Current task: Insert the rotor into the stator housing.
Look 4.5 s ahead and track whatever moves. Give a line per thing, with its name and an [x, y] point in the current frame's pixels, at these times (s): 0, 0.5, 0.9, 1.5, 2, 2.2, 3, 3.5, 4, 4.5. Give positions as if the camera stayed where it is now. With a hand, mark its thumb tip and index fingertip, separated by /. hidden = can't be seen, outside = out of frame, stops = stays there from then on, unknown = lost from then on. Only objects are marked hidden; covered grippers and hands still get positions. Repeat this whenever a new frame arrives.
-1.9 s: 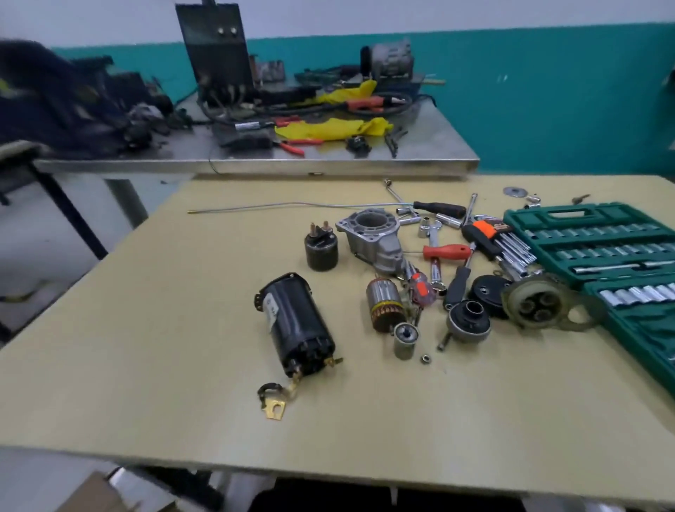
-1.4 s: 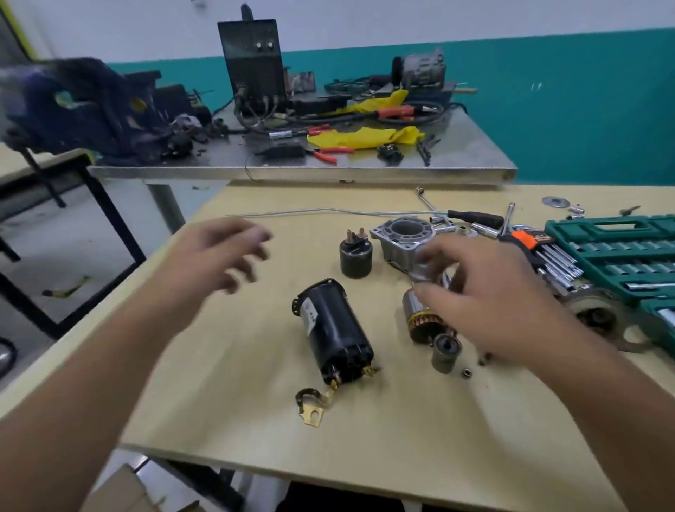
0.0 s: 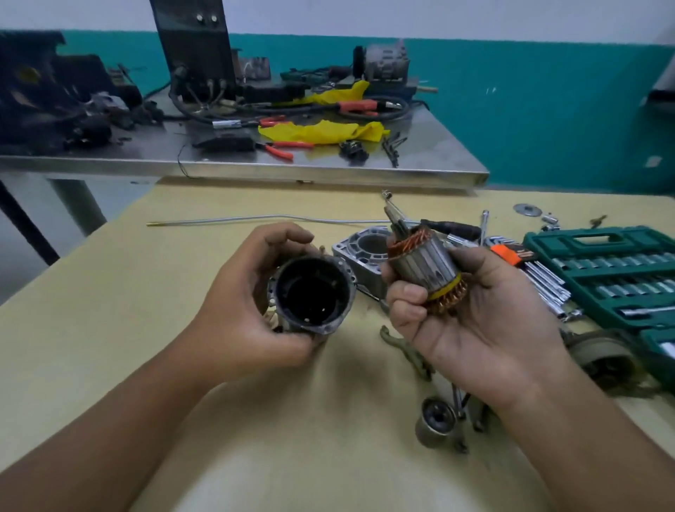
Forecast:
black cylindrical stator housing: [311, 296] [304, 303] [312, 304] [328, 303] [338, 315] [337, 313] [327, 330] [319, 317] [325, 302] [252, 278]
copper-wound rotor: [426, 268] [428, 259] [449, 252] [406, 271] [430, 244] [421, 250] [349, 299] [359, 290] [332, 308] hidden
left hand: [319, 331]/[309, 244] [334, 347]/[332, 265] [346, 350]/[341, 266] [349, 345]/[345, 267] [374, 353]/[352, 279] [378, 350]/[354, 276] [385, 347]/[360, 297] [372, 340]/[351, 275] [364, 328]/[340, 270] [204, 212]/[272, 240]
right hand: [438, 250]/[386, 254] [470, 233]/[427, 231] [477, 213]/[409, 230] [408, 307]/[423, 235] [448, 230]/[429, 230] [443, 238]/[426, 242] [359, 306]/[359, 236] [336, 302]/[351, 255] [407, 260]/[397, 250] [367, 297]/[365, 299]

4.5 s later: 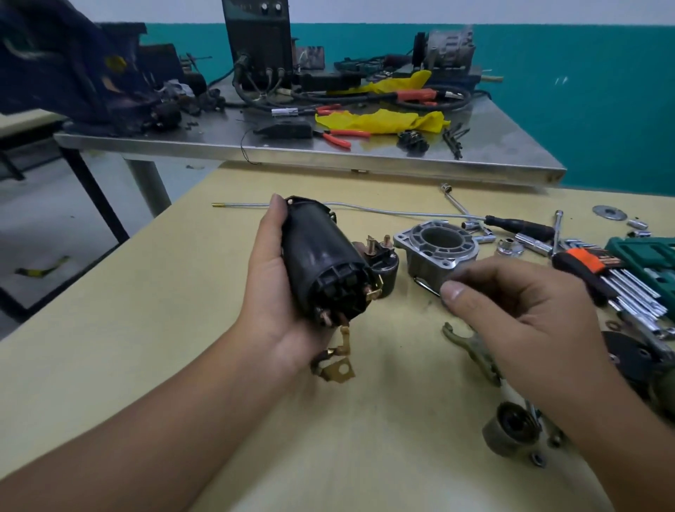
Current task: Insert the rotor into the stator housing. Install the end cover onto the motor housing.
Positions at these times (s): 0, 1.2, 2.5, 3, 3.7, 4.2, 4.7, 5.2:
black cylindrical stator housing: [324, 261] [319, 326] [332, 338] stops
planetary gear assembly with shaft: [664, 391] [664, 391] outside [488, 288] [436, 312] [428, 322] [451, 315] [441, 310]
pinion drive gear: [618, 411] [618, 411] [618, 411] [618, 411] [619, 407] outside [591, 288] [610, 276]
small metal cylinder plunger: [510, 429] [505, 427] hidden [477, 407] stops
left hand: [285, 192]/[345, 224] [370, 313]/[346, 228] [648, 406]/[601, 333] [544, 343]/[519, 248] [492, 331]/[454, 282] [486, 340]/[456, 307] [485, 292]/[458, 317] [518, 317]/[467, 289]
right hand: [445, 290]/[444, 292] [488, 462]/[461, 394] outside [549, 321]/[560, 255] [626, 444]/[580, 383] outside/[656, 256] [647, 297]/[584, 262] [658, 270]/[567, 258]

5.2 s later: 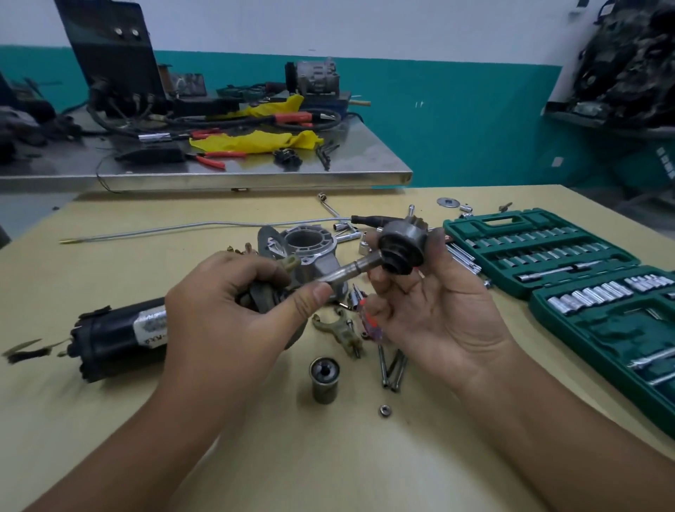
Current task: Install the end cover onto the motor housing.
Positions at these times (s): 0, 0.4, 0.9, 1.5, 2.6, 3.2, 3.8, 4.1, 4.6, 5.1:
round black end cover: hidden hidden hidden hidden hidden hidden [451, 308] [467, 295] [469, 271] [467, 275]
planetary gear assembly with shaft: [276, 298] [276, 297] [270, 299] [313, 293] [313, 282] [300, 305] [265, 330] [260, 339] [258, 333] [257, 333]
pinion drive gear: [403, 244] [394, 249] [397, 242] [365, 252] [329, 240] [290, 263] [260, 299] [252, 311] [248, 302] [249, 304]
left hand: [325, 287]/[292, 274] [320, 287]/[292, 284] [322, 290]/[288, 301] [341, 337]/[326, 247] [322, 307]/[302, 254] [327, 330]/[321, 282] [293, 362]/[268, 309] [282, 371]/[263, 317] [289, 352]/[249, 267] [171, 301]/[152, 268]
right hand: [423, 232]/[374, 235] [409, 239]/[374, 226] [412, 232]/[377, 228] [363, 272]/[367, 233] [356, 279]/[358, 220] [362, 296]/[345, 267] [432, 343]/[414, 297] [447, 307]/[437, 280] [478, 241]/[457, 255] [445, 269]/[456, 254]

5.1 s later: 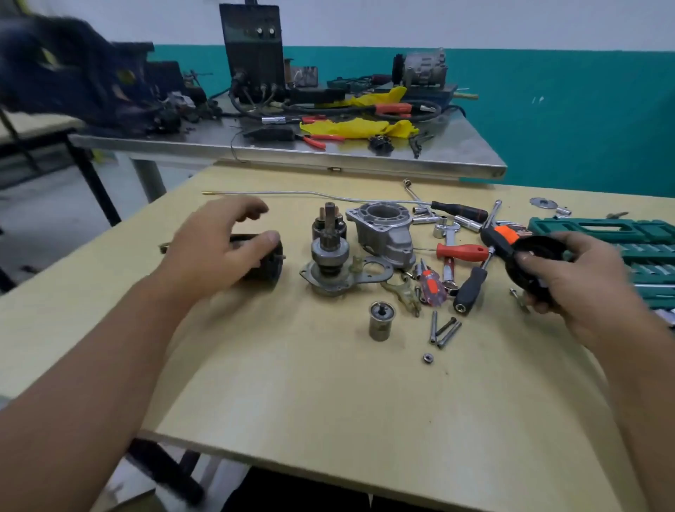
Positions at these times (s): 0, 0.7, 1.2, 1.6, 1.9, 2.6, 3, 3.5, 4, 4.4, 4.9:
black cylindrical stator housing: [253, 262] [206, 207] [269, 245] [284, 253] [294, 250] [293, 249] [296, 251] [285, 251] [317, 279] [317, 287] [327, 289]
round black end cover: [538, 265] [480, 255] [357, 265] [381, 283] [407, 284] [377, 311] [383, 314] [451, 311] [400, 274] [408, 285] [411, 293]
left hand: [278, 234]/[266, 211] [166, 150]/[222, 179] [241, 202]/[281, 208] [244, 211]/[284, 230] [290, 239]/[300, 242] [280, 249]/[311, 232] [305, 266]/[286, 233] [262, 248]/[288, 223] [309, 254]/[327, 248] [305, 262]/[333, 254] [320, 272]/[339, 262]
right hand: [515, 257]/[531, 243] [465, 256]/[474, 232] [328, 304]/[371, 240] [380, 298]/[362, 254] [445, 273]/[390, 260] [394, 294]/[356, 286] [386, 291]/[363, 281] [501, 290]/[430, 278] [395, 329]/[417, 238] [390, 344]/[418, 249] [390, 354]/[422, 269]

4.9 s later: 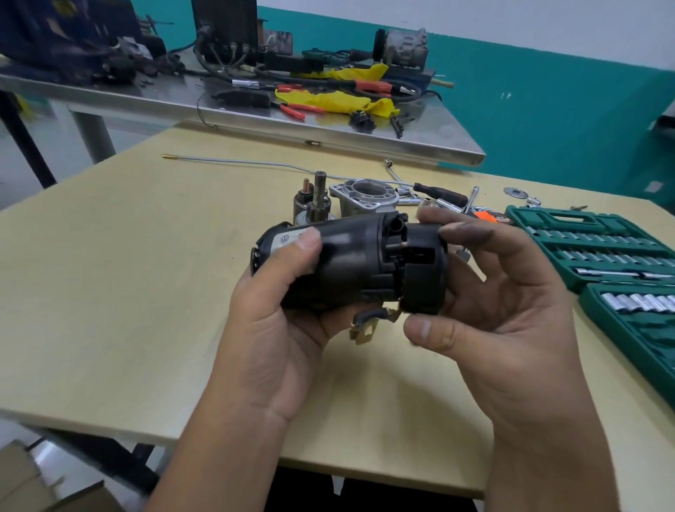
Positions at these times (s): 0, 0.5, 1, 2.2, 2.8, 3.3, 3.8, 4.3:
black cylindrical stator housing: [332, 262] [343, 260] [342, 265] [353, 252] [347, 244] [347, 246] [375, 238] [344, 284]
round black end cover: [424, 269] [457, 256] [443, 260] [418, 198] [418, 197] [430, 198] [444, 176] [359, 231]
left hand: [318, 245]/[339, 234] [322, 242]/[339, 234] [305, 227]/[362, 233] [327, 246]/[373, 270] [326, 237]/[358, 261] [352, 254]/[356, 239] [395, 285]/[361, 227] [375, 334]/[323, 199]
right hand: [395, 335]/[441, 242] [447, 284]/[468, 205] [400, 325]/[459, 225] [415, 219]/[399, 149] [412, 200]/[393, 153] [403, 223]/[407, 155] [391, 208]/[443, 159] [304, 288]/[354, 207]

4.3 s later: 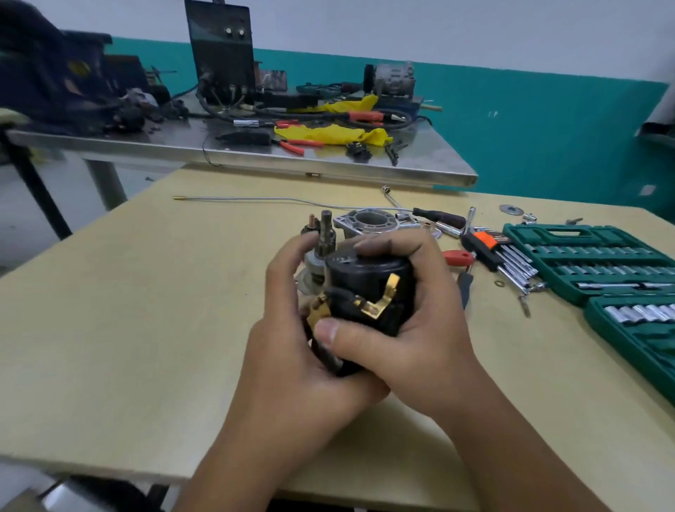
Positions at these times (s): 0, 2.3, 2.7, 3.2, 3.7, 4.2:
black cylindrical stator housing: [359, 322] [353, 379] [388, 338] [368, 332] [350, 327] [333, 322]
round black end cover: [369, 272] [362, 308] [394, 282] [373, 281] [354, 280] [336, 279]
left hand: [390, 368]/[333, 244] [378, 350]/[406, 280] [405, 344]/[392, 246] unknown
right hand: [322, 328]/[364, 253] [319, 393]/[335, 333] [356, 399]/[377, 302] unknown

